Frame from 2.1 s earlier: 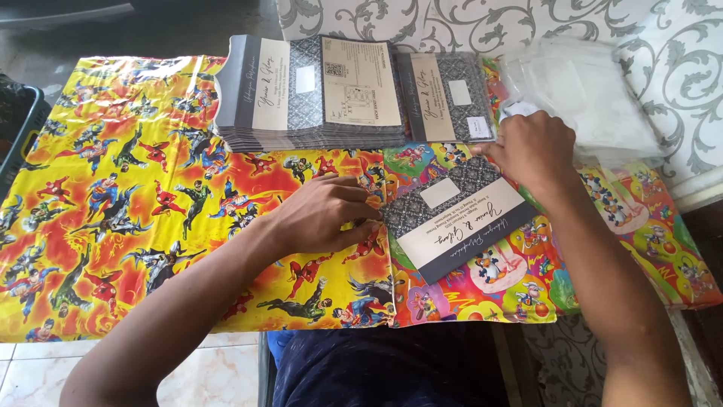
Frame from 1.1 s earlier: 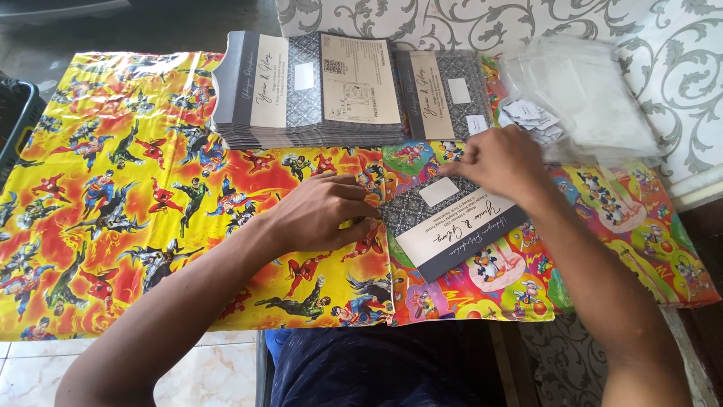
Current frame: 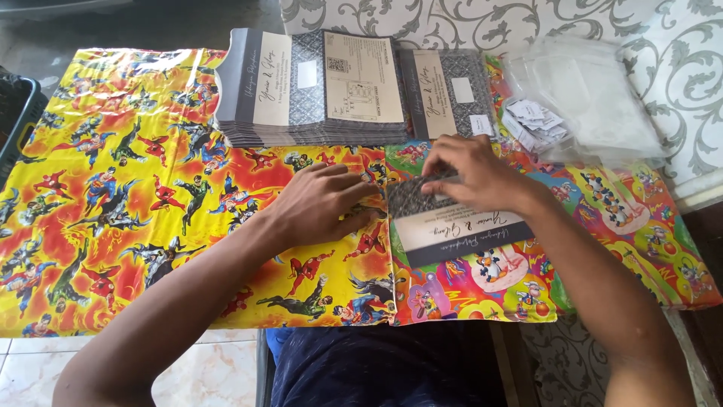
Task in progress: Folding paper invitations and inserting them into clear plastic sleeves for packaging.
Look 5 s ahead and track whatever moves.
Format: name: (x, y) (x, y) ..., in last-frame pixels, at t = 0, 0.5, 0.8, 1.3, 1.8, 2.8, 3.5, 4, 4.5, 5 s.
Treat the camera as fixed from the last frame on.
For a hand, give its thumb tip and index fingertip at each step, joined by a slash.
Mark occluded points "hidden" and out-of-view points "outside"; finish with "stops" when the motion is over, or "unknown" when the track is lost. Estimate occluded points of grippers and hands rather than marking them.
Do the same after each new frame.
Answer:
folded navy and cream invitation card: (458, 215) (425, 127) (375, 134) (354, 138) (349, 141) (355, 139) stops
clear plastic sleeve: hidden hidden hidden hidden (576, 90) (571, 80) (411, 89) (401, 92) (407, 95) (410, 99)
left hand: (379, 213)/(377, 197) (380, 198)/(369, 165) (354, 168)/(342, 147) (338, 159)/(321, 146) (330, 153)/(308, 160) (336, 144)/(312, 132) (380, 104)/(348, 62) (346, 101)/(337, 81) (349, 119)/(335, 94) (332, 104)/(345, 106)
right hand: (422, 189)/(428, 179) (461, 126)/(474, 85) (423, 152)/(420, 121) (599, 90)/(592, 75) (581, 115)/(592, 115) (609, 53)/(597, 50) (478, 62)/(429, 80) (444, 138)/(433, 89) (454, 111)/(449, 106) (455, 109)/(450, 107)

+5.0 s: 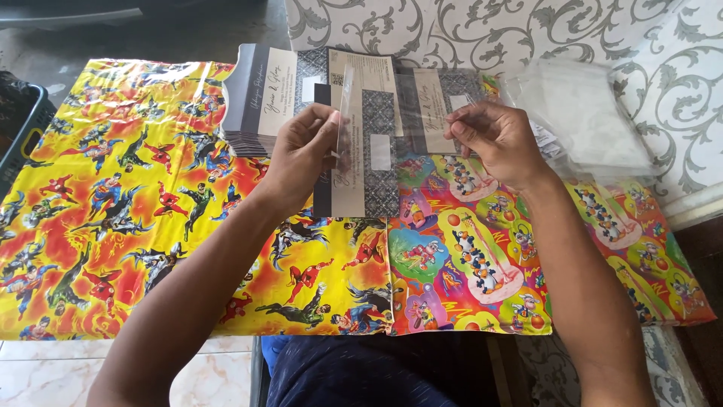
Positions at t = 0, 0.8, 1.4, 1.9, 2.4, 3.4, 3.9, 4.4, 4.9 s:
clear plastic sleeve: (411, 115) (400, 109) (381, 127) (422, 116) (387, 144) (360, 169) (347, 174) (348, 173) (341, 170)
left hand: (337, 118)/(350, 120) (309, 104)/(321, 113) (344, 119)/(353, 119) (362, 138)/(330, 103) (373, 154)/(355, 113) (393, 150)/(376, 121) (375, 141)/(369, 129) (363, 136)/(389, 137) (370, 144)/(370, 123)
right hand: (454, 125)/(450, 124) (456, 118)/(457, 105) (391, 164)/(394, 134) (458, 112)/(466, 94) (452, 118)/(460, 84) (405, 139)/(396, 130) (399, 149)/(401, 123) (397, 151)/(395, 140) (394, 159)/(393, 130)

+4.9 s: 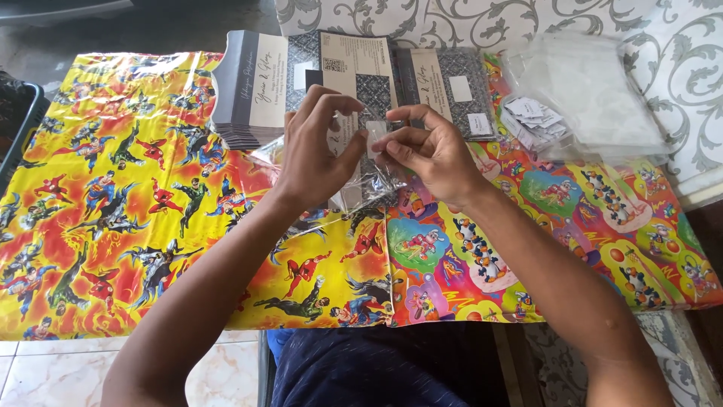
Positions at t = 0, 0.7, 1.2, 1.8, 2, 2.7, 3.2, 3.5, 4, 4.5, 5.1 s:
folded navy and cream invitation card: (356, 139) (356, 139) (356, 139) (356, 139) (356, 139) (356, 135) (403, 94) (461, 71) (451, 69) (416, 104) (472, 42)
clear plastic sleeve: (333, 162) (322, 157) (315, 154) stops
left hand: (362, 133)/(360, 111) (345, 129)/(350, 96) (338, 135)/(335, 95) (333, 132)/(331, 90) (330, 131)/(329, 91) (335, 135)/(332, 91) (338, 144)/(340, 94) (347, 145)/(342, 101) (347, 146)/(343, 102) (341, 150)/(343, 107) (340, 149)/(341, 105)
right hand: (388, 147)/(386, 117) (392, 145)/(385, 123) (387, 160)/(384, 133) (389, 154)/(384, 131) (401, 138)/(393, 126) (386, 173)/(397, 168) (454, 95)/(459, 84) (522, 59)/(523, 48) (509, 69)/(515, 51) (451, 119)/(469, 74) (479, 87)/(500, 68)

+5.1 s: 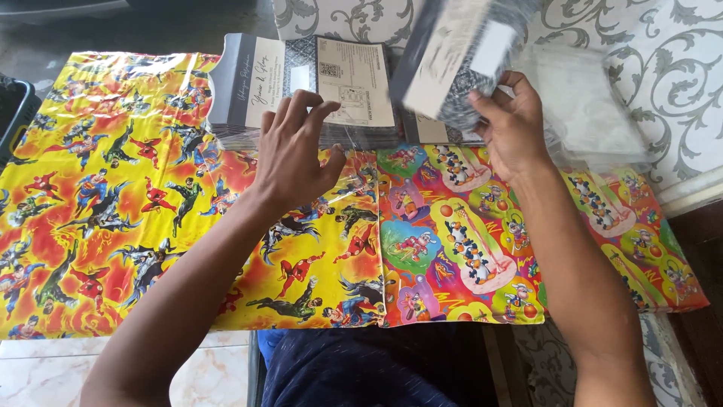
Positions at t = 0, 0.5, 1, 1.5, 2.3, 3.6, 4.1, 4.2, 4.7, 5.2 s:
folded navy and cream invitation card: (463, 51) (459, 69) (430, 91) (419, 125) (441, 141) (424, 133) (421, 137) (420, 138) (418, 143) (417, 144)
clear plastic sleeve: (310, 154) (307, 156) (306, 158) (299, 164) (299, 164) (292, 158) (291, 159) (291, 159) (290, 162) (292, 168)
left hand: (334, 151)/(336, 108) (332, 149)/(334, 104) (341, 141)/(340, 112) (350, 136)/(346, 133) (348, 147)/(347, 131) (343, 135)/(328, 106) (341, 138)/(332, 104) (342, 140)/(332, 104) (349, 147)/(345, 107) (334, 120)/(337, 103)
right hand: (470, 94)/(490, 76) (421, 129)/(436, 146) (409, 155)/(412, 123) (491, 91)/(504, 41) (479, 104)/(482, 86) (468, 97)/(474, 81) (464, 106)/(465, 88) (463, 106)/(465, 90) (459, 111)/(461, 94) (458, 110)/(458, 92)

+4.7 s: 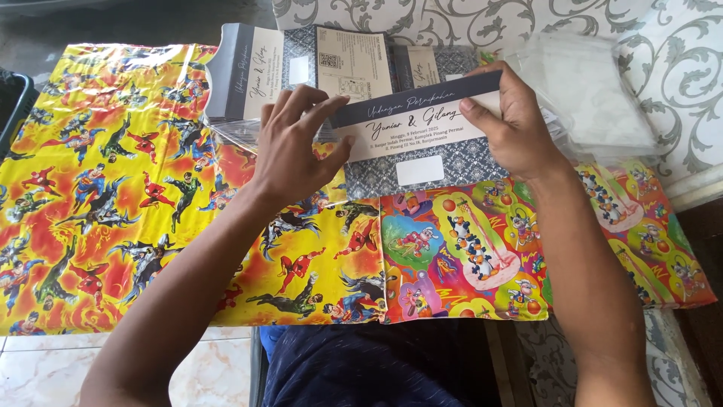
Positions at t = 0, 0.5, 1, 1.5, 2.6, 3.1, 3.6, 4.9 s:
folded navy and cream invitation card: (420, 136) (419, 137) (419, 138) (425, 128) (417, 135) (422, 131) (415, 110) (398, 124)
clear plastic sleeve: (289, 156) (291, 162) (293, 164) (297, 152) (307, 155) (305, 154) (302, 151) (306, 157)
left hand: (349, 140)/(345, 98) (333, 112)/(337, 94) (333, 116)/(336, 102) (369, 190)/(345, 84) (387, 213)/(374, 107) (379, 210)/(358, 101) (370, 192)/(342, 91) (373, 200)/(355, 99)
right hand: (463, 102)/(465, 84) (461, 101)/(462, 82) (460, 103)/(460, 83) (471, 93)/(470, 70) (460, 98)/(456, 78) (467, 95)/(464, 75) (488, 80)/(501, 48) (474, 88)/(472, 60)

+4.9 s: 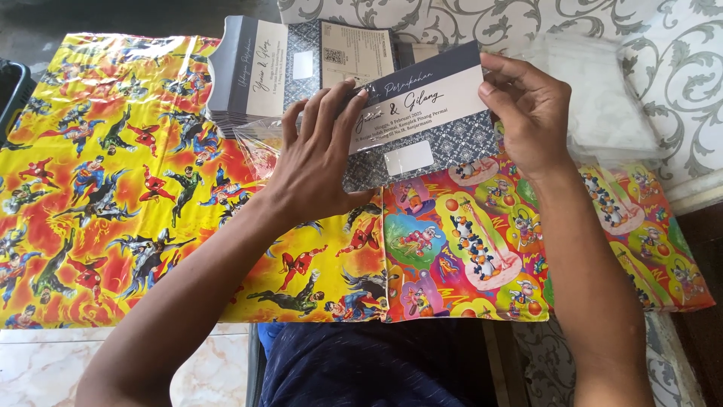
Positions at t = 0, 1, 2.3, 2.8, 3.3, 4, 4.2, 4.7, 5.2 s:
folded navy and cream invitation card: (404, 122) (394, 124) (343, 161) (335, 164) (331, 167) stops
clear plastic sleeve: (311, 153) (313, 153) (326, 164) stops
left hand: (377, 198)/(362, 96) (381, 198)/(360, 95) (395, 211)/(380, 111) (397, 216)/(384, 116) (398, 219)/(384, 118) (396, 221)/(385, 120) (398, 218)/(385, 117) (396, 215)/(384, 116) (391, 219)/(384, 117)
right hand: (482, 87)/(481, 59) (474, 93)/(469, 75) (417, 145)/(415, 125) (414, 152)/(414, 110) (409, 157)/(409, 115) (403, 158)/(401, 121) (403, 157)/(403, 121) (414, 144)/(408, 121) (407, 152)/(407, 115)

